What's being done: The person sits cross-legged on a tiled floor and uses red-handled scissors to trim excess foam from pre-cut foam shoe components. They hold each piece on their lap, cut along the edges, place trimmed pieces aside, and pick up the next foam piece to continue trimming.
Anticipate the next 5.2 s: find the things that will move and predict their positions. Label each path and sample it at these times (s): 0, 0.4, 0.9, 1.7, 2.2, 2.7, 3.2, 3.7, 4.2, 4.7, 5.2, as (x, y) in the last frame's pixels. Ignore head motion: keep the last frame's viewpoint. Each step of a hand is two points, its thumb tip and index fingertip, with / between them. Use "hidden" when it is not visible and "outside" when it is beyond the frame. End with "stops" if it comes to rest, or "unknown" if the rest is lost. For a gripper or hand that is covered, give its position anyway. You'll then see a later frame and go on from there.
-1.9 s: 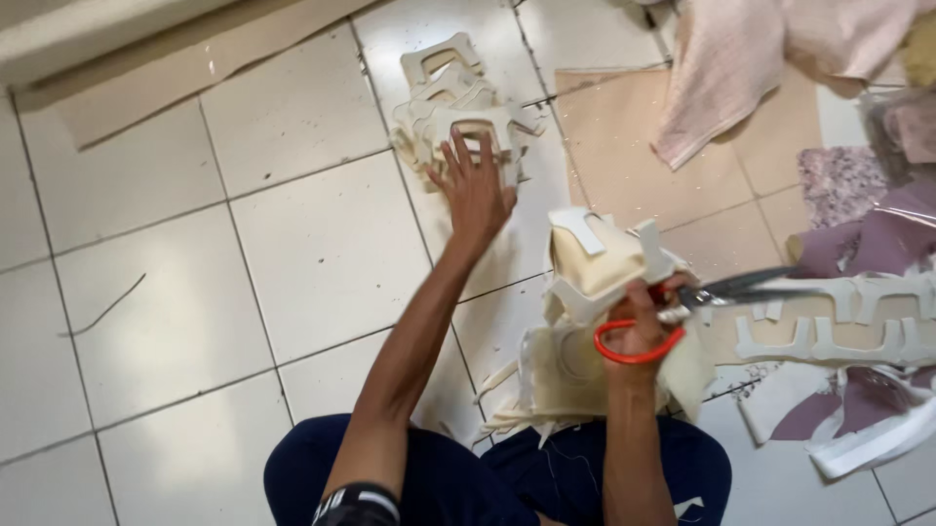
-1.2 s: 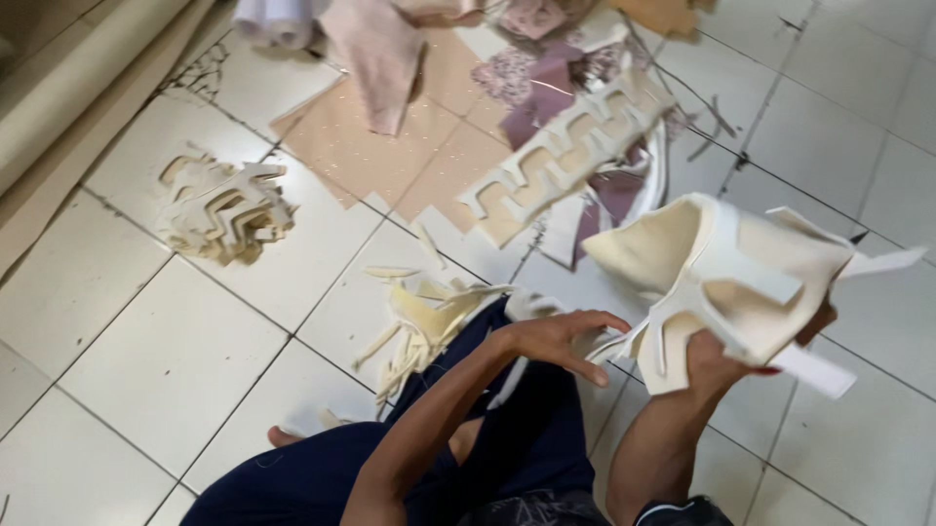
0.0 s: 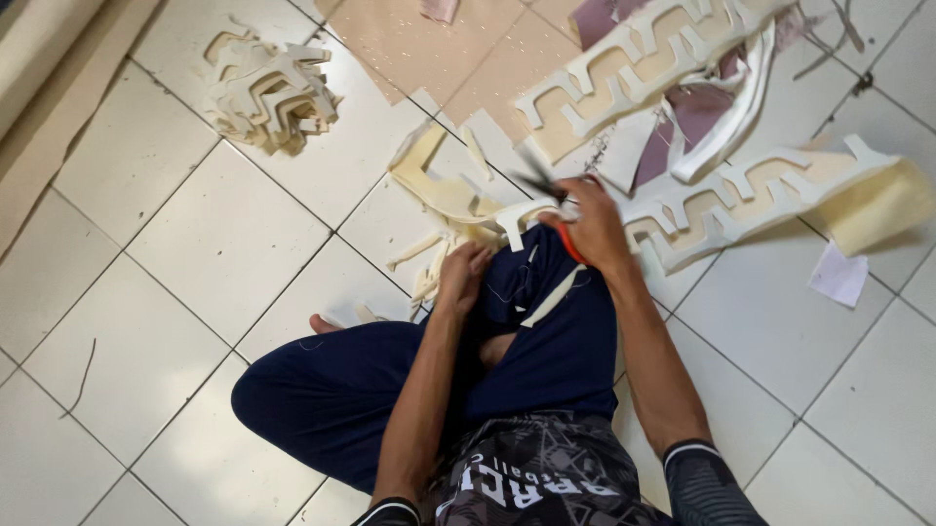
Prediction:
red-handled scissors: (565, 212) (548, 209) (643, 226) (511, 358) (512, 345) (502, 336) (484, 325) (504, 332) (506, 323) (503, 318) (508, 314)
long cream foam strip: (680, 226) (676, 202) (693, 218) (646, 252) (646, 257) (635, 259) (672, 234) stops
U-shaped foam piece: hidden hidden hidden hidden hidden hidden (396, 279) (402, 275) (435, 285) (437, 278) (456, 296)
left hand: (478, 242)/(482, 232) (498, 222)/(508, 195) (488, 219)/(496, 211) (453, 264)/(443, 255) (459, 280)/(455, 275) (446, 289)/(441, 279) (421, 289)/(415, 274) (436, 306)/(428, 278) (461, 290)/(461, 287) (452, 268)/(457, 269) (451, 270)/(454, 256)
right hand: (537, 216)/(557, 183) (533, 234)/(535, 210) (617, 245)/(632, 227) (500, 360)/(494, 359) (502, 347)/(508, 369) (492, 340)/(500, 362) (477, 336)/(474, 339) (501, 348)/(484, 341) (502, 341)/(485, 331) (501, 331)/(483, 326) (502, 322)/(481, 293)

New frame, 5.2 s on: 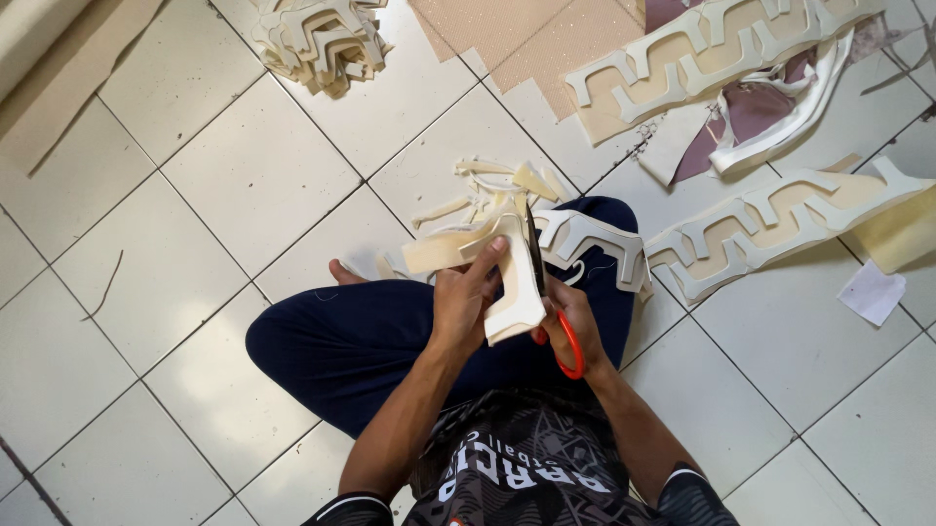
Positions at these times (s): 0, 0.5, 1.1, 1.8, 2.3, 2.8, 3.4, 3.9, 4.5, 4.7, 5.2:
red-handled scissors: (546, 295) (544, 307) (536, 314) (534, 309) (534, 311) (560, 281) (590, 298) (601, 330) (547, 340) (546, 341) (553, 331)
long cream foam strip: (746, 231) (746, 231) (746, 231) (746, 231) (746, 231) (746, 231) (746, 231) (761, 232) (718, 257) (713, 258) (702, 253)
U-shaped foam piece: (494, 270) (444, 244) (453, 238) (472, 231) (477, 255) (452, 237) (388, 162) stops
left hand: (498, 243)/(499, 230) (476, 249)/(471, 214) (468, 255)/(458, 234) (476, 250)/(475, 241) (476, 281)/(466, 273) (456, 235)/(462, 204) (470, 255)/(478, 254) (556, 200)/(565, 207) (518, 256)/(511, 260) (520, 272)/(509, 268) (528, 280)/(517, 253)
right hand: (541, 301)/(519, 271) (553, 321)/(522, 313) (538, 325)/(519, 326) (543, 318)/(514, 324) (543, 323)/(507, 323) (570, 283)/(537, 295) (595, 293)/(562, 303) (600, 326)/(575, 334) (538, 339)/(526, 337) (539, 343)/(525, 340) (549, 335)/(536, 348)

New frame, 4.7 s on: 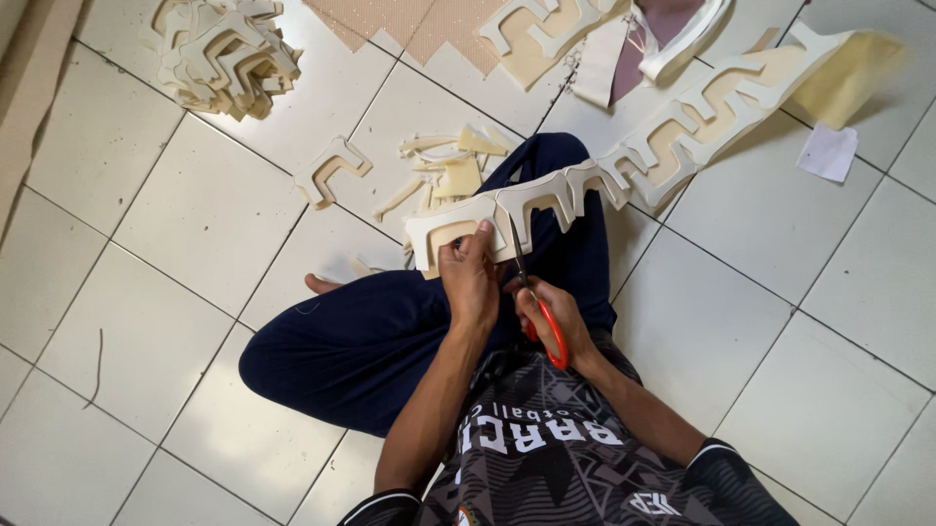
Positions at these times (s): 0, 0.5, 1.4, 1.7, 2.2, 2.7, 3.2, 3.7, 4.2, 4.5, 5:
red-handled scissors: (528, 288) (531, 277) (513, 256) (526, 253) (527, 252) (530, 246) (531, 235) (541, 228) (581, 222) (645, 221) (657, 234)
long cream foam strip: (651, 153) (644, 156) (673, 129) (673, 129) (673, 129) (673, 129) (673, 129) (673, 129) (673, 129) (680, 131) (615, 193)
U-shaped foam piece: hidden hidden (416, 213) (433, 201) (452, 211) (473, 220) (477, 237) (396, 197) (328, 169) stops
left hand: (483, 229)/(472, 230) (491, 234)/(475, 213) (450, 213)/(442, 212) (466, 229)/(441, 223) (468, 205)/(464, 214) (462, 186)/(454, 161) (474, 204)/(467, 175) (360, 195)/(351, 176) (458, 205)/(468, 226) (549, 225)/(554, 225) (458, 236)/(458, 232)
right hand: (521, 292)/(509, 295) (527, 281)/(520, 298) (512, 261)/(504, 279) (530, 267)/(503, 266) (525, 262)/(519, 275) (526, 253)/(525, 272) (534, 244)/(518, 257) (541, 232)/(526, 245) (571, 219)/(557, 227) (620, 219)/(630, 207) (644, 220)/(639, 228)

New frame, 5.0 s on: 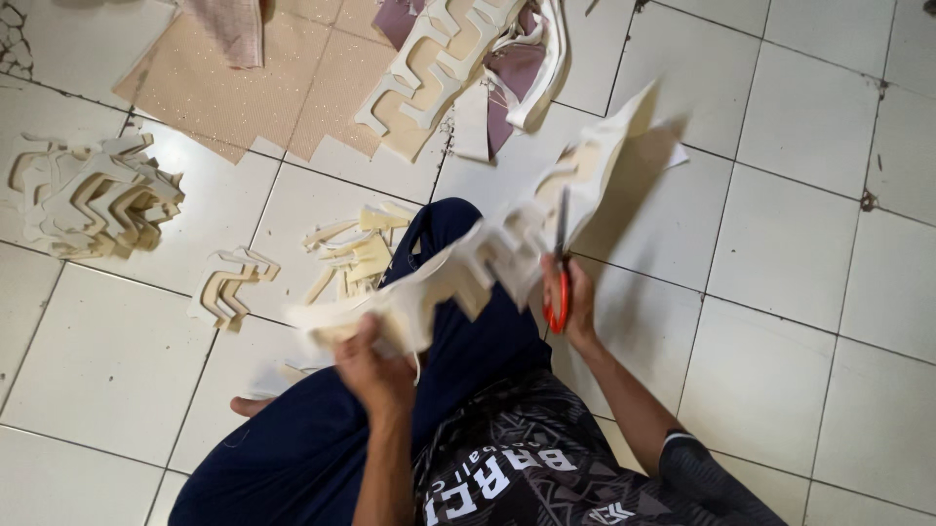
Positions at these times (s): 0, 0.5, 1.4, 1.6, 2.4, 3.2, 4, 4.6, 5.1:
red-handled scissors: (560, 269) (577, 207) (559, 182) (536, 234) (450, 320) (441, 312) stops
long cream foam strip: (505, 248) (441, 293) (522, 180) (526, 181) (514, 184) (527, 164) stops
U-shaped foam piece: hidden hidden hidden hidden hidden (346, 295) (333, 290) (373, 307) (401, 321)
left hand: (369, 327)/(370, 321) (239, 379)/(240, 346) (395, 239)/(408, 243) (396, 244)/(399, 256) (388, 277)/(385, 301) (380, 292)/(378, 301) (375, 316)/(365, 300) (383, 300)/(380, 296) (372, 294)/(377, 283)
right hand: (544, 260)/(544, 267) (555, 208)/(582, 196) (533, 186)/(555, 171) (516, 233)/(522, 231) (442, 322)/(449, 342) (439, 325)/(438, 331) (441, 336)/(436, 337) (434, 332)/(439, 342) (434, 322)/(430, 332)

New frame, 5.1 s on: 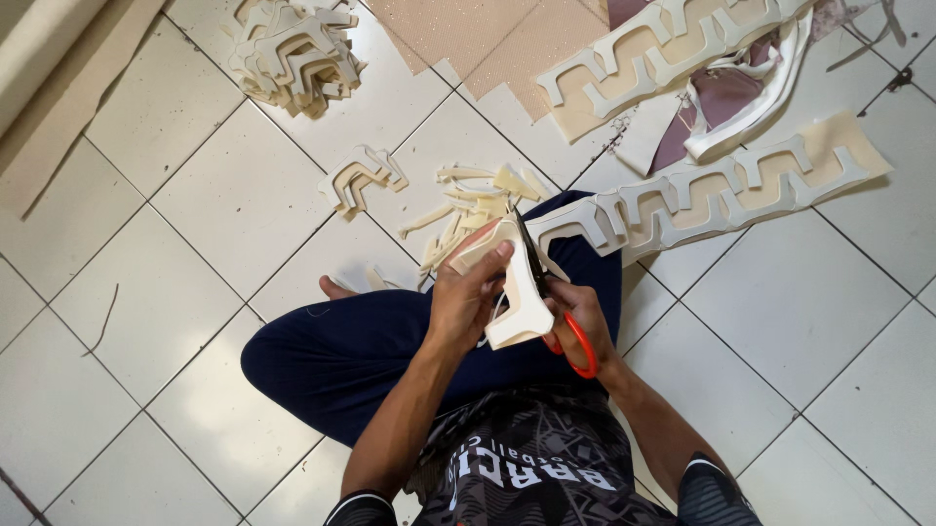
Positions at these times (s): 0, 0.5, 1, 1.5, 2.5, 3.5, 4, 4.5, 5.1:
red-handled scissors: (553, 298) (551, 294) (591, 281) (629, 287) (557, 308) (544, 289) (537, 317) (538, 290) (540, 289)
long cream foam strip: (706, 193) (706, 193) (706, 193) (709, 196) (638, 214) (627, 215) (612, 219) (622, 216) (655, 210)
U-shaped foam piece: (509, 285) (477, 285) (366, 176) stops
left hand: (502, 248)/(506, 240) (476, 256)/(478, 238) (442, 242)/(450, 234) (608, 233)/(612, 251) (518, 240)/(507, 241) (500, 234)/(497, 255) (479, 230)/(478, 232) (488, 238)/(474, 255) (494, 244)/(483, 261)
right hand: (547, 302)/(529, 309) (548, 301)/(546, 312) (588, 281)/(568, 284) (620, 283)/(622, 266) (548, 311)/(540, 312) (541, 296)/(529, 302) (539, 318)/(527, 333) (537, 295)/(531, 312) (536, 298)/(529, 310)

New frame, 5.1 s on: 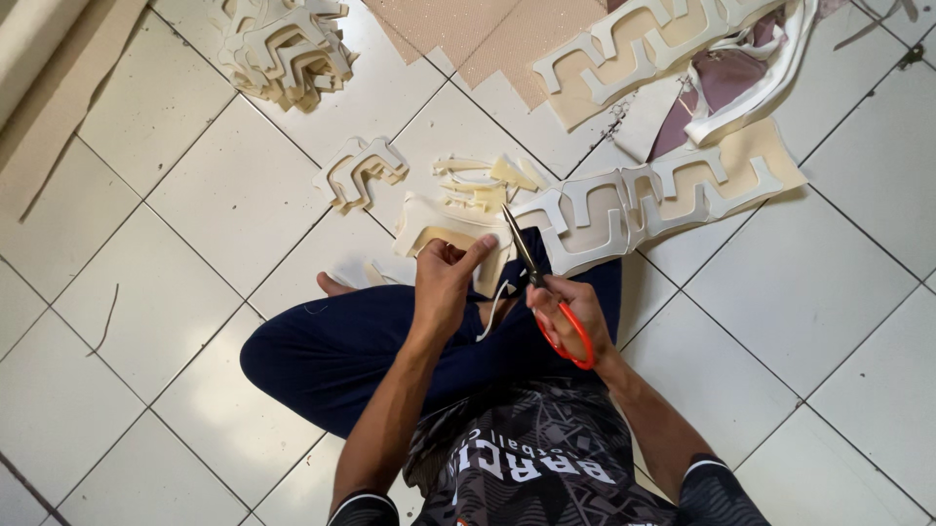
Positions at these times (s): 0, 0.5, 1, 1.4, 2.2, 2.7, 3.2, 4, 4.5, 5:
red-handled scissors: (538, 282) (549, 294) (552, 291) (553, 285) (556, 276) (525, 277) (527, 257) (635, 300) (632, 285) (581, 339)
long cream foam strip: (654, 197) (654, 197) (654, 197) (654, 197) (654, 197) (654, 197) (654, 197) (649, 206) (624, 227) (595, 209)
U-shaped foam piece: (450, 234) (465, 227) (493, 254) (503, 269) (473, 242) (455, 252) (333, 157) (360, 167) stops
left hand: (490, 238)/(480, 255) (498, 257)/(487, 243) (513, 249)/(511, 254) (499, 232)/(497, 206) (420, 231)/(428, 217) (464, 241)/(466, 224) (307, 175)/(288, 173) (567, 264)/(563, 272) (541, 259)/(541, 251) (546, 222)/(538, 203)
right hand: (533, 292)/(528, 304) (545, 305)/(535, 313) (544, 299)/(537, 310) (545, 294)/(525, 281) (552, 281)/(538, 288) (522, 282)/(513, 295) (533, 252)/(512, 268) (609, 283)/(643, 255) (611, 281)/(654, 254) (580, 336)/(563, 344)

